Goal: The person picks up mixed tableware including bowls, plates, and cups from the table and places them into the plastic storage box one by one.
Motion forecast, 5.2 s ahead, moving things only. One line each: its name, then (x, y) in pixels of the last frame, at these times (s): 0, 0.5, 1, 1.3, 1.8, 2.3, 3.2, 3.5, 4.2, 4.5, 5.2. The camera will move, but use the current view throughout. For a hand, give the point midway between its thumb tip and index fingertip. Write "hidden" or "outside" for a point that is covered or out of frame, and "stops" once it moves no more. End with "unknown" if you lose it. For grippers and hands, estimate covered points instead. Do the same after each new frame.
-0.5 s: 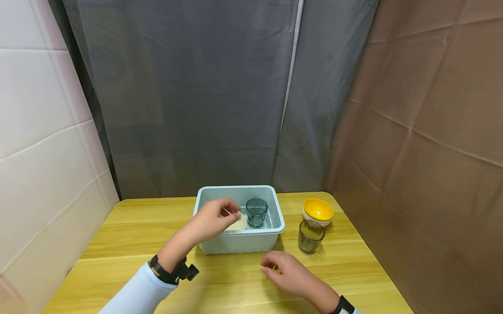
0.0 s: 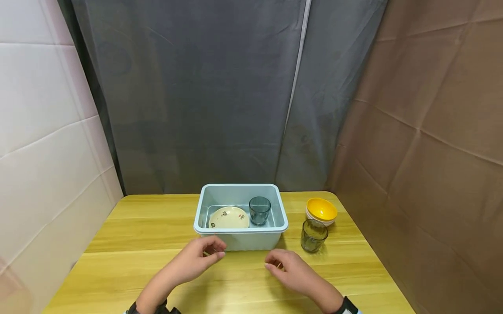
smoky gray glass cup: (314, 235) (314, 235) (314, 235) (314, 235) (314, 235) (312, 237) (312, 237) (310, 241) (283, 258) (266, 262) (242, 267)
left hand: (232, 252) (224, 264) (224, 266) (223, 266) (222, 267) (219, 267) (219, 267) (219, 267) (223, 264) (227, 263) (236, 256)
right hand: (270, 266) (273, 267) (285, 254) (311, 237) (333, 225) (329, 226) (328, 228) (326, 232) (297, 247) (281, 251) (258, 255)

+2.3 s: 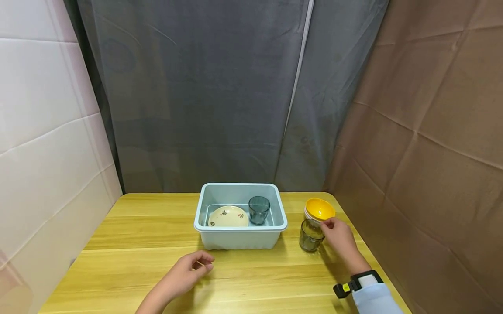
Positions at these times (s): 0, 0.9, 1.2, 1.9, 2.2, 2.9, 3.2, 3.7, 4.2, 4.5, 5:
smoky gray glass cup: (311, 235) (311, 236) (309, 240) (283, 256) (266, 259) (243, 264) (239, 265) (238, 264) (238, 265) (238, 266) (233, 264)
left hand: (219, 265) (219, 265) (219, 264) (222, 262) (227, 261) (236, 254) (238, 255) (236, 255) (235, 254) (235, 255) (231, 252)
right hand: (328, 225) (326, 228) (324, 231) (296, 246) (280, 250) (257, 253) (254, 254) (253, 254) (252, 253) (252, 251) (268, 256)

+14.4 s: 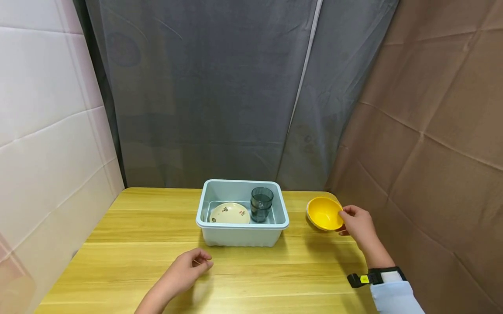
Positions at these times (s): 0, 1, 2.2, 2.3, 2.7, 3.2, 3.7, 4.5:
yellow bowl: (325, 214) (281, 263) (242, 267) (242, 267) (239, 269) (232, 258) (231, 213) hidden
left hand: (218, 261) (224, 266) (235, 261) (235, 261) (231, 263) (224, 250) (222, 207) unknown
right hand: (345, 212) (296, 256) (260, 259) (259, 259) (267, 256) (278, 263) (277, 267) unknown

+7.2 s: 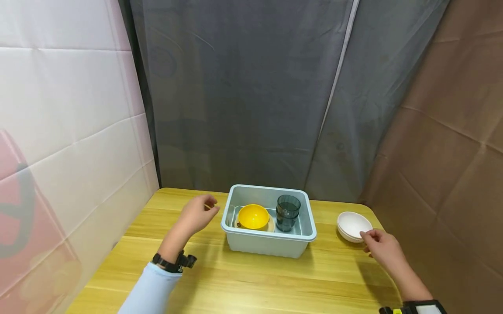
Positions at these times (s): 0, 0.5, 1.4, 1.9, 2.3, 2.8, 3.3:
shallow white bowl: (354, 225) (354, 225) (355, 226) (361, 223) (365, 228) (354, 250) (336, 262)

